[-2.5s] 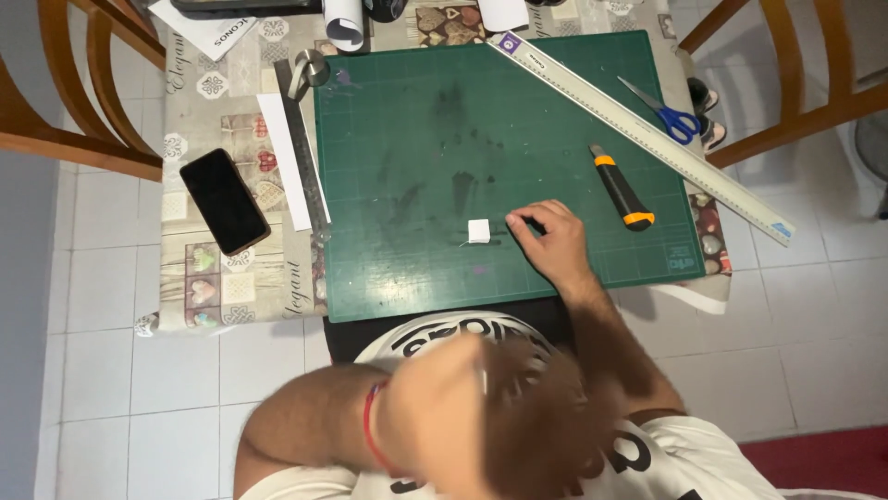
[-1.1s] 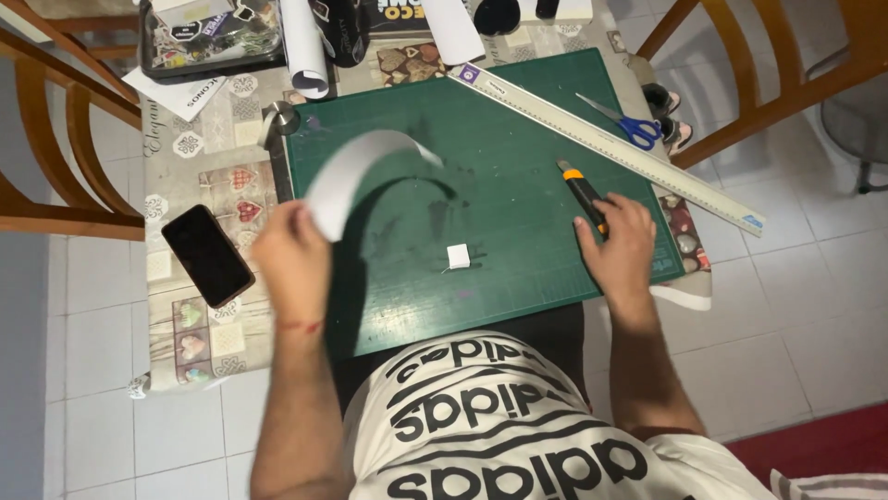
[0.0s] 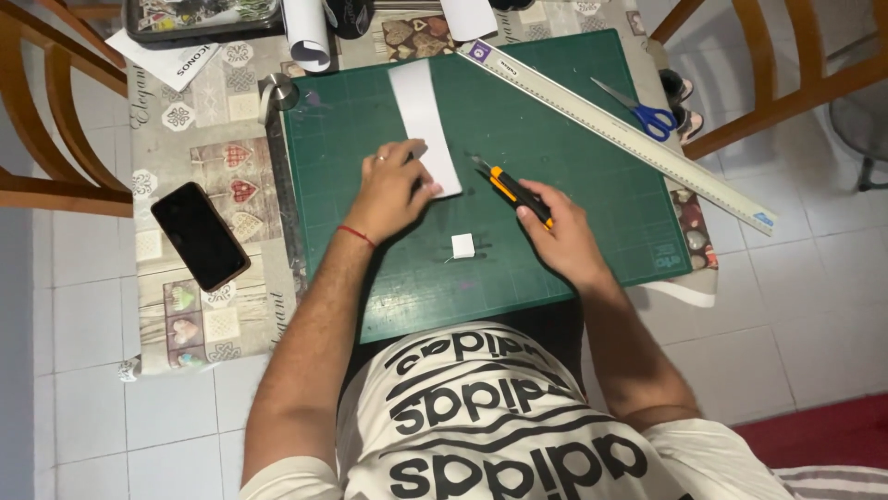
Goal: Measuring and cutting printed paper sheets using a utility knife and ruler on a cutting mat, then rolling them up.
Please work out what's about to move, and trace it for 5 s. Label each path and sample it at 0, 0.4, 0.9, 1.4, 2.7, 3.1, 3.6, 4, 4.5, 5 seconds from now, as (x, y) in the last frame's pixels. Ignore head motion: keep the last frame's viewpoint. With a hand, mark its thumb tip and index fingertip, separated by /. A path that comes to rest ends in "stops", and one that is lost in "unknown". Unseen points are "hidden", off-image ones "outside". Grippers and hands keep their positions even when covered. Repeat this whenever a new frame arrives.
wide white paper strip: (425, 128) (424, 125) (423, 122) (436, 129) (433, 130) (426, 121) (434, 145) stops
black and orange utility knife: (516, 193) (512, 187) (515, 146) (507, 119) (545, 115) (519, 133) (502, 157) stops
metal ruler: (284, 194) (284, 194) (284, 175) (283, 178) (494, 66) (479, 107) (472, 132) (480, 129) (478, 129) (469, 135)
left hand: (434, 193)/(426, 178) (432, 187)/(435, 157) (307, 184)/(282, 192) (295, 213)/(270, 218) (418, 164)/(435, 144) (464, 166)/(439, 145) (458, 175)/(426, 118) (470, 172)/(430, 120) (466, 174)/(420, 113) (464, 175)/(415, 113)
right hand: (522, 211)/(522, 179) (517, 207)/(518, 173) (488, 169)/(514, 157) (491, 147)/(505, 122) (501, 156)/(523, 136) (489, 172)/(503, 151) (491, 194)/(503, 174) stops

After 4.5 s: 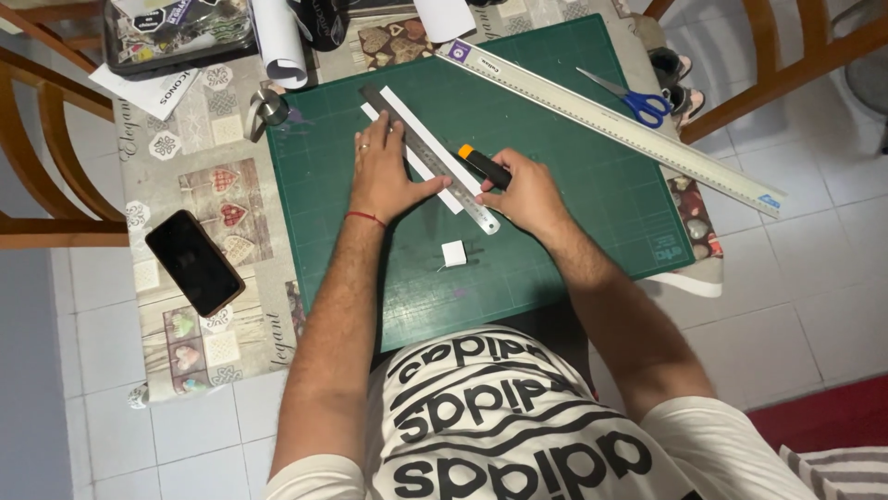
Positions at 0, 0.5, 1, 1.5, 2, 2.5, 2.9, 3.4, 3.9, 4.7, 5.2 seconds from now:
black and orange utility knife: (483, 165) (482, 166) (482, 168) (483, 170) (483, 170) (483, 169) (483, 168) (482, 169) (488, 166) (425, 106) (410, 110)
right hand: (481, 201)/(489, 178) (482, 203)/(487, 180) (483, 204)/(487, 180) (482, 204)/(486, 181) (481, 205)/(487, 180) (482, 204)/(486, 182) (481, 202)/(486, 182) (480, 203)/(485, 185) (481, 198)/(488, 179) (431, 123)/(421, 87) (419, 122)/(405, 92)

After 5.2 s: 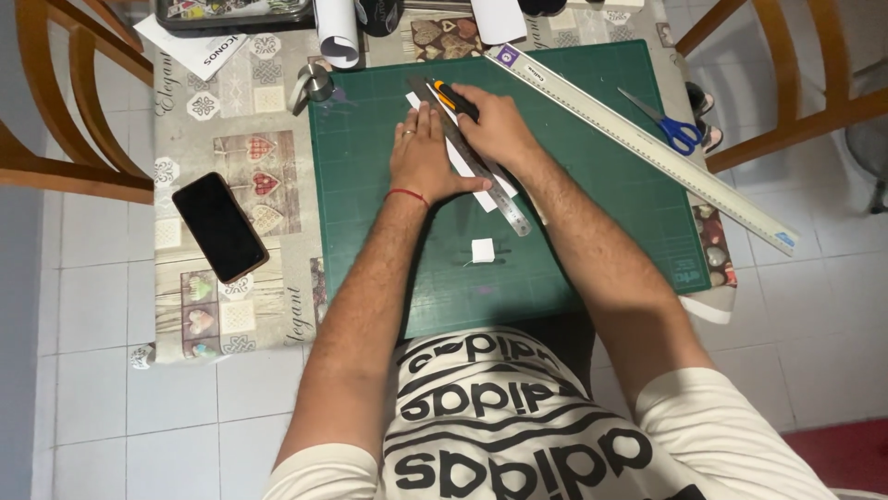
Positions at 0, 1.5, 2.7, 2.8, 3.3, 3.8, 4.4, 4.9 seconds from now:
wide white paper strip: (457, 153) (451, 156) (443, 161) (444, 160) (445, 160) (397, 162) (407, 128) (407, 128)
black and orange utility knife: (457, 101) (452, 108) (518, 200) (525, 209) (553, 223) (536, 161) (510, 134) (551, 134)
metal ruler: (468, 154) (465, 156) (459, 153) (461, 152) (462, 154) (411, 168) (412, 159) (412, 159)
narrow white paper strip: hidden hidden (460, 121) (460, 121) (460, 121) (460, 121) (475, 118) (460, 140)
left hand: (490, 186)/(430, 106) (490, 185)/(434, 108) (487, 186)/(426, 108) (486, 187)/(426, 109) (485, 188)/(425, 110) (437, 186)/(401, 103) (467, 149)/(480, 107) (436, 178)/(467, 128)
right hand: (464, 113)/(453, 83) (466, 123)/(451, 92) (529, 217)/(516, 182) (535, 228)/(523, 190) (557, 244)/(554, 200) (544, 177)/(536, 146) (521, 146)/(507, 120) (555, 150)/(545, 120)

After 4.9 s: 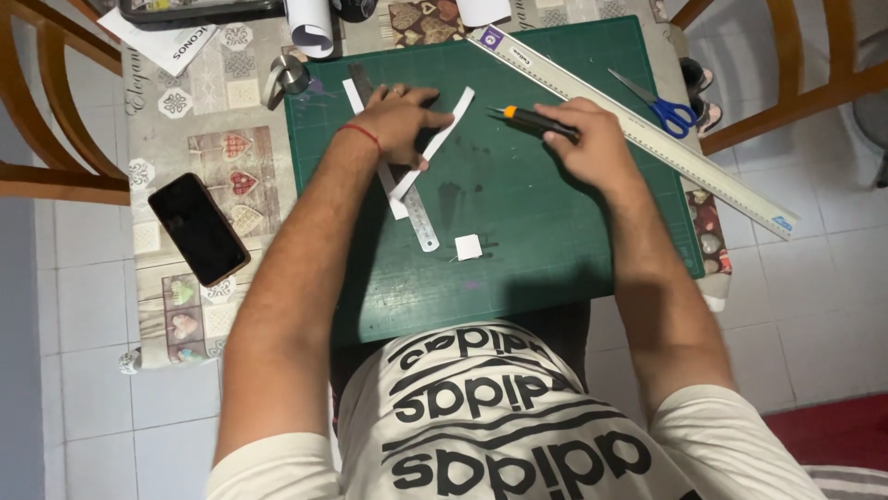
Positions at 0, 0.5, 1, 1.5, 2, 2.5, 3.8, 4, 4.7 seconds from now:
black and orange utility knife: (538, 124) (490, 183) (480, 194) (479, 196) (522, 170) (579, 156) stops
narrow white paper strip: (440, 136) (447, 159) (450, 158) (452, 157) (460, 142) (466, 148) (468, 162) (466, 155) (468, 180)
narrow white paper strip: hidden hidden hidden hidden (412, 207) (414, 201) (353, 198) stops
left hand: (422, 172)/(453, 119) (424, 198)/(454, 154) (428, 199)/(461, 149) (426, 199)/(460, 147) (422, 209)/(459, 151) (410, 188)/(428, 155) (450, 175)/(444, 166) (443, 163)/(437, 160) (435, 146)/(434, 139)
right hand: (543, 140)/(532, 108) (503, 198)/(490, 172) (493, 206)/(478, 179) (494, 213)/(476, 184) (537, 198)/(521, 166) (466, 162)/(455, 139) (452, 162)/(449, 152) (456, 152)/(452, 141) (445, 156)/(439, 139)

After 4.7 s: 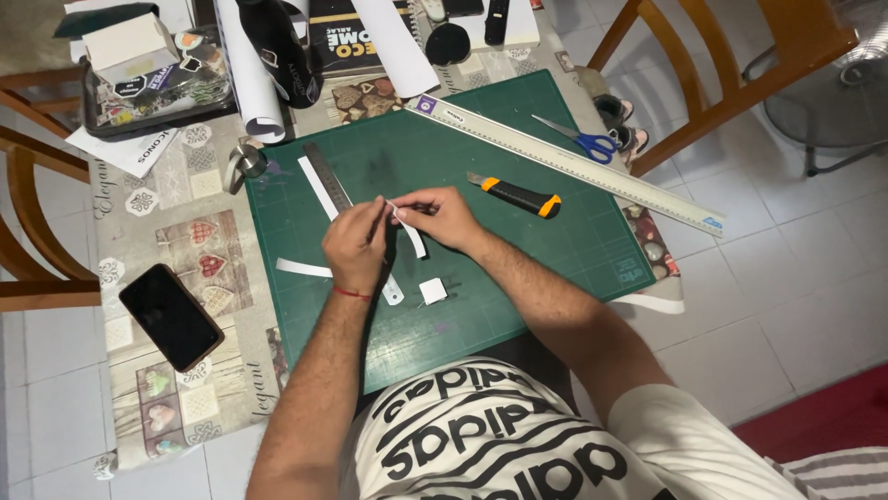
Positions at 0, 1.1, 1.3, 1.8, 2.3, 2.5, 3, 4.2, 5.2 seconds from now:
narrow white paper strip: (411, 232) (410, 227) (411, 225) (408, 229) (406, 228) (411, 226) (406, 236) (452, 215) (479, 251)
left hand: (386, 205)/(383, 200) (389, 207)/(394, 193) (389, 207)/(393, 194) (393, 208)/(394, 204) (395, 210)/(394, 207) (389, 210)/(382, 198) (391, 210)/(376, 195) (380, 211)/(381, 199) (431, 295)/(428, 286)
right hand: (397, 213)/(390, 198) (396, 208)/(391, 191) (396, 207)/(392, 191) (399, 209)/(396, 188) (399, 207)/(395, 194) (398, 206)/(396, 195) (398, 212)/(398, 201) (452, 226)/(453, 223) (481, 262)/(474, 250)

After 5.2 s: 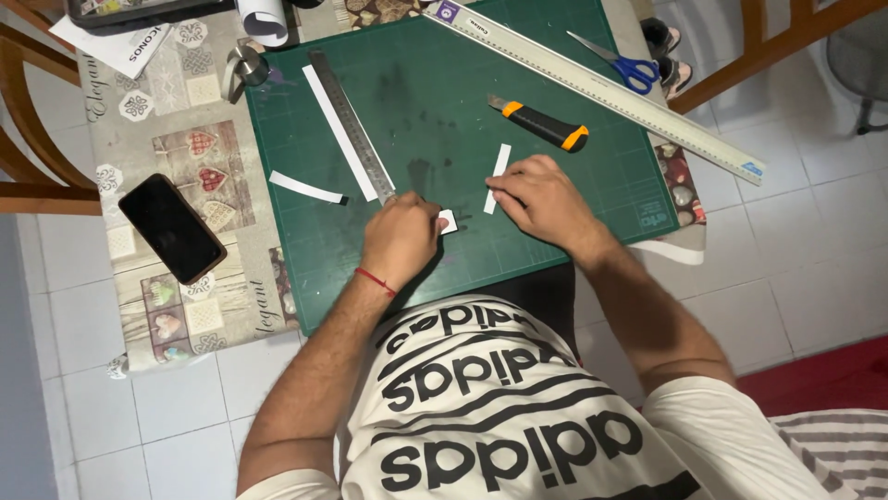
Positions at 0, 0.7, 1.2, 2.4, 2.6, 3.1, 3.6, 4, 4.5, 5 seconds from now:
small folded white paper square: (445, 221) (452, 240) (449, 240) (469, 247) (470, 249) (454, 232) (464, 233) stops
left hand: (441, 225)/(439, 217) (452, 250)/(452, 234) (444, 250)/(438, 211) (478, 258)/(478, 222) (480, 259)/(479, 229) (463, 248)/(441, 211) (462, 245)/(456, 219) (450, 245)/(453, 226) (447, 248)/(458, 213) (451, 238)/(462, 209)
right hand: (497, 193)/(490, 181) (458, 249)/(454, 238) (456, 249)/(453, 240) (455, 257)/(453, 237) (457, 264)/(458, 244) (451, 246)/(469, 245) (464, 254)/(470, 218) (463, 250)/(461, 230) stops

